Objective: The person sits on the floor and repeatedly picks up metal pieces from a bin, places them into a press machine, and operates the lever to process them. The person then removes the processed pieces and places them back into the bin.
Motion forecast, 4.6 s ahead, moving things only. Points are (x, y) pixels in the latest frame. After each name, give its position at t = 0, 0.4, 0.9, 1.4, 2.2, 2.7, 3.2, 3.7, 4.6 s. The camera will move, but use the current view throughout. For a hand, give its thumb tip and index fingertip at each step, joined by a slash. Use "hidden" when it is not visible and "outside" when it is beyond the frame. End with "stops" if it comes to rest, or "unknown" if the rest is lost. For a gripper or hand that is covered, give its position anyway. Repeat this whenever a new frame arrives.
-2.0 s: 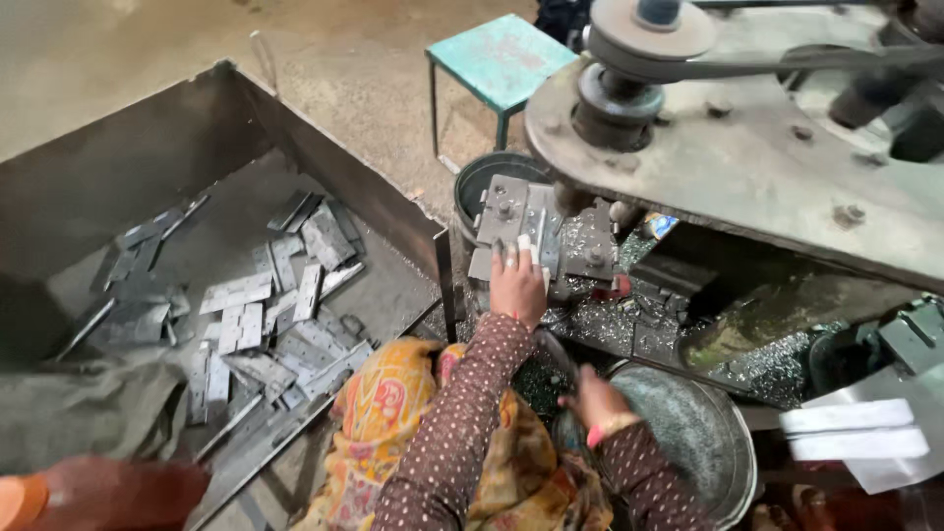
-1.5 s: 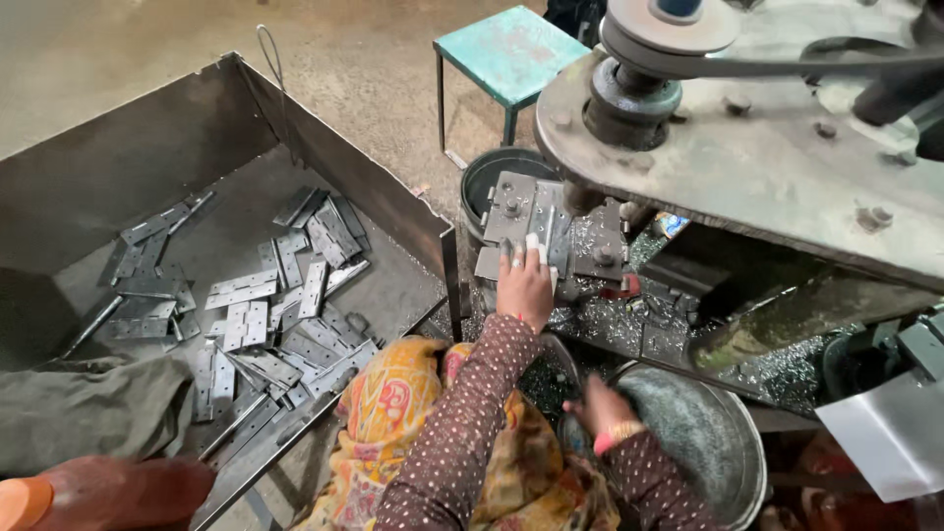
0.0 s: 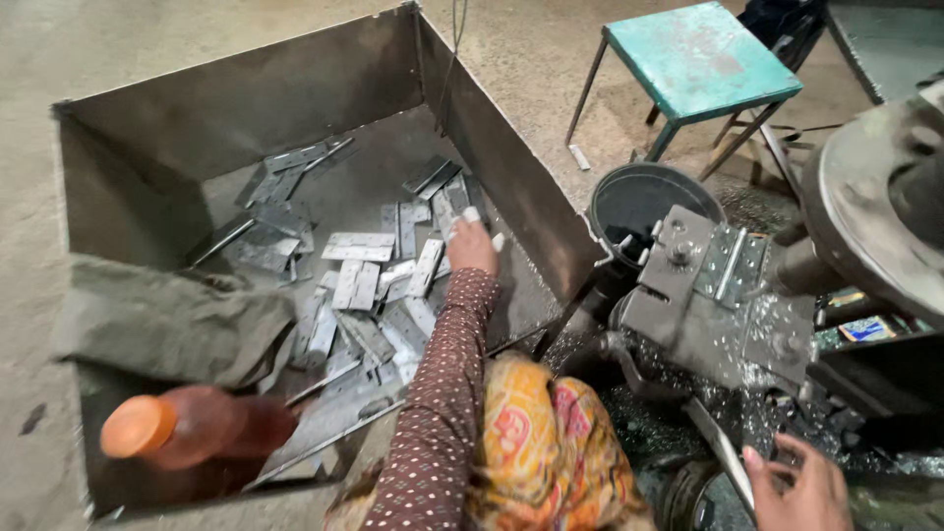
bent metal press lever: (708, 431) (715, 437) (715, 437) (709, 435) (708, 437) (709, 435) (663, 446) (667, 441) (669, 439)
steel hinge: (454, 207) (458, 208) (456, 206) (524, 276) (727, 349) (723, 318) (727, 321) (735, 290) (731, 280)
left hand: (481, 231)/(477, 227) (471, 231)/(468, 229) (465, 225)/(463, 224) (498, 288)/(497, 256) (718, 394)/(700, 362) (697, 358)/(694, 337) (694, 364)/(689, 347) (704, 348)/(694, 325) (702, 320)/(697, 309)
right hand: (748, 453)/(782, 439) (774, 467)/(806, 465) (757, 472)/(792, 471) (738, 458)/(765, 442) (732, 461)/(749, 452) (734, 457)/(754, 451) (654, 490)/(684, 473) (658, 489)/(682, 483) (664, 474)/(692, 471)

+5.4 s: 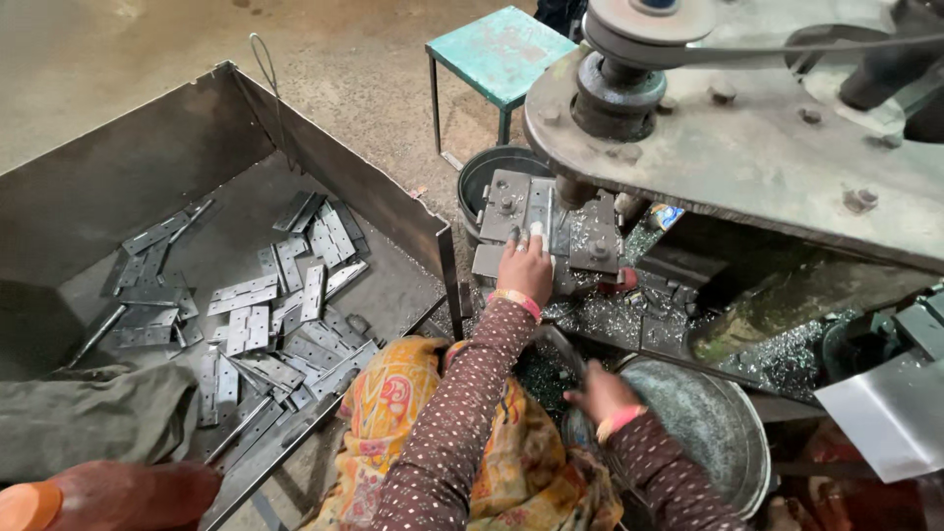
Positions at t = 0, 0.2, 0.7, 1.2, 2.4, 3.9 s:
steel hinge: (549, 217) (546, 208) (545, 204) (545, 205) (553, 254) (543, 230)
left hand: (544, 261)/(541, 254) (540, 239)/(538, 236) (535, 233)/(533, 235) (537, 233)/(536, 233) (549, 273)/(547, 262) (544, 268)/(532, 258)
right hand: (568, 390)/(591, 378) (567, 384)/(588, 371) (567, 391)/(592, 382) (566, 397)/(588, 387) (599, 330)/(633, 316) (571, 385)/(595, 370)

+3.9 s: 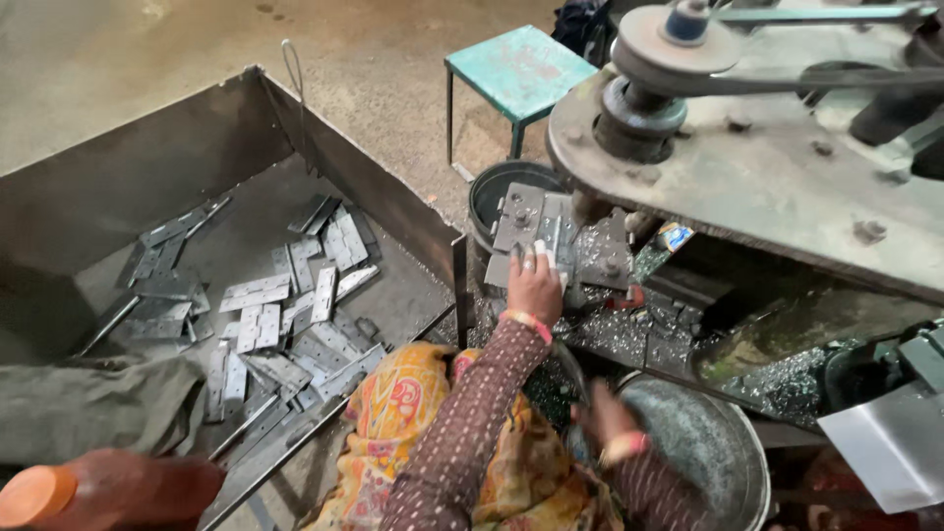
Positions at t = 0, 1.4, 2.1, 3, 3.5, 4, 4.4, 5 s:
bent metal press lever: (572, 370) (572, 350) (575, 371) (588, 368) (584, 350) (596, 351) (591, 349) (586, 342)
steel hinge: (556, 240) (559, 231) (562, 214) stops
steel hinge: (325, 294) (325, 294) (325, 294) (325, 294) (323, 277) (332, 271) (327, 269) (345, 277)
left hand: (555, 278)/(544, 267) (555, 261)/(552, 258) (557, 234)/(554, 218) (522, 254)/(529, 250) (328, 292)/(322, 283) (324, 285)/(313, 267) (330, 296)/(319, 279) (337, 285)/(337, 283)
right hand: (575, 396)/(600, 383) (573, 386)/(596, 371) (575, 400)/(598, 392) (585, 394)/(608, 389) (608, 365)/(630, 340) (618, 365)/(636, 344) (616, 367)/(630, 347) (605, 357)/(617, 341)

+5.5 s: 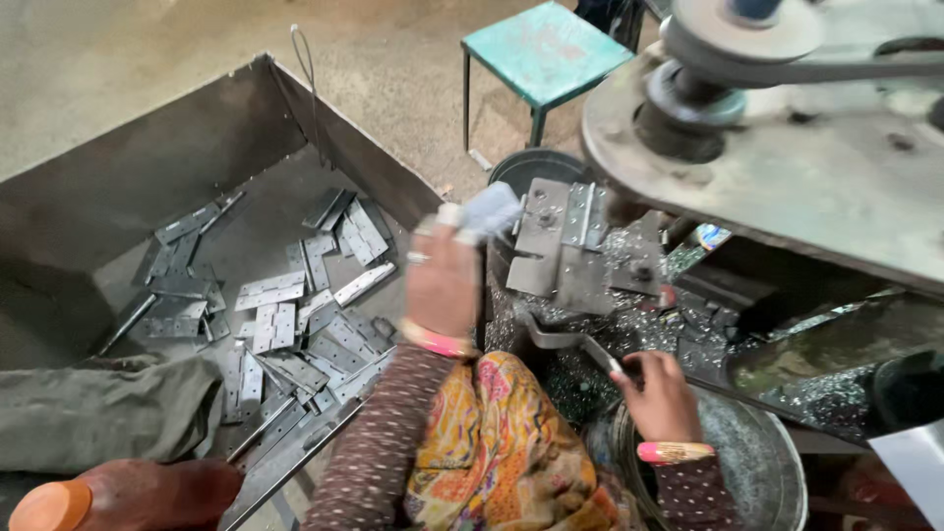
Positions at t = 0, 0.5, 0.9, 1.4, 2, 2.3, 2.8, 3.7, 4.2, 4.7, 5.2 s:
bent metal press lever: (599, 354) (607, 360) (606, 362) (601, 388) (592, 396) (600, 361) (599, 355) (598, 389) (592, 392) (590, 381) (591, 385)
steel hinge: (487, 212) (577, 269) (589, 269) (587, 266) (583, 268) (584, 252) (581, 245) (587, 243) (587, 237) (583, 213) (585, 220)
left hand: (468, 256)/(465, 245) (559, 306)/(546, 275) (591, 298)/(576, 285) (580, 289)/(573, 278) (576, 301)/(571, 284) (581, 288)/(569, 262) (574, 286)/(563, 276) (586, 290)/(570, 278) (579, 280)/(574, 261) (569, 247)/(569, 231) (571, 249)/(569, 235)
right hand: (613, 375)/(631, 361) (613, 379)/(631, 365) (608, 381)/(629, 361) (602, 409)/(625, 396) (594, 424)/(615, 415) (604, 398)/(625, 390) (600, 388)/(624, 378) (593, 418)/(611, 412) (586, 425)/(597, 438) (591, 410)/(604, 419) (592, 412)/(608, 414)

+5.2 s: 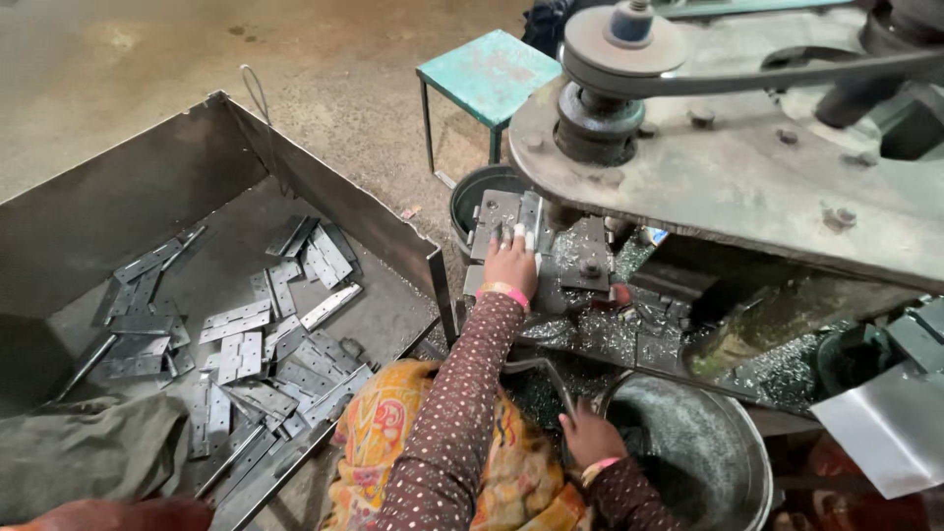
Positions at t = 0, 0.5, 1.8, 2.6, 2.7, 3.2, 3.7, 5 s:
bent metal press lever: (559, 385) (576, 361) (572, 376) (561, 396) (564, 387) (562, 373) (572, 395) (580, 369)
steel hinge: (535, 227) (548, 286) (542, 263) (532, 260) (536, 256) (535, 233) (525, 228) (539, 217)
steel hinge: (240, 355) (240, 355) (240, 355) (240, 355) (240, 355) (240, 355) (240, 355) (359, 300)
left hand: (527, 256)/(525, 243) (551, 334)/(543, 317) (539, 303)/(531, 293) (540, 288)/(525, 266) (536, 295)/(529, 279) (535, 283)/(532, 270) (520, 300)/(521, 287) (327, 308)/(318, 293)
right hand: (561, 411)/(578, 412) (588, 353)/(608, 341) (571, 398)/(588, 376) (560, 433)/(578, 421) (562, 419)/(583, 402) (561, 404)/(583, 392) (566, 420)/(583, 417) (577, 400)/(604, 393)

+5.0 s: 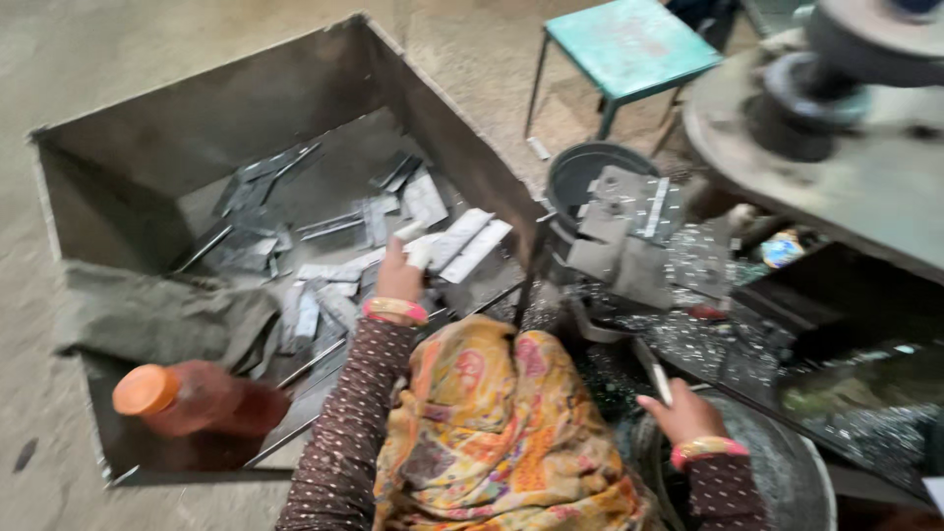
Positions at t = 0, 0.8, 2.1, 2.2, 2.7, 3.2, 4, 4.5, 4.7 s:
bent metal press lever: (652, 369) (643, 364) (646, 360) (643, 362) (650, 356) (649, 361) (643, 368) (633, 375) (642, 372)
steel hinge: (465, 245) (607, 271) (661, 252) (664, 243) (668, 229) (664, 223) (672, 196) (668, 199) (664, 223)
left hand: (422, 246)/(416, 230) (570, 276)/(554, 251) (659, 282)/(643, 255) (658, 266)/(645, 240) (639, 281)/(637, 271) (632, 268)/(636, 252) (643, 252)/(642, 244) (633, 255)/(634, 248) (635, 258)/(639, 242)
right hand: (641, 398)/(671, 399) (632, 395)/(664, 397) (635, 395)/(667, 388) (630, 397)/(666, 393) (638, 393)/(672, 388) (634, 395)/(669, 384) (638, 402)/(657, 413) (627, 405)/(649, 403) (643, 395)/(668, 393)

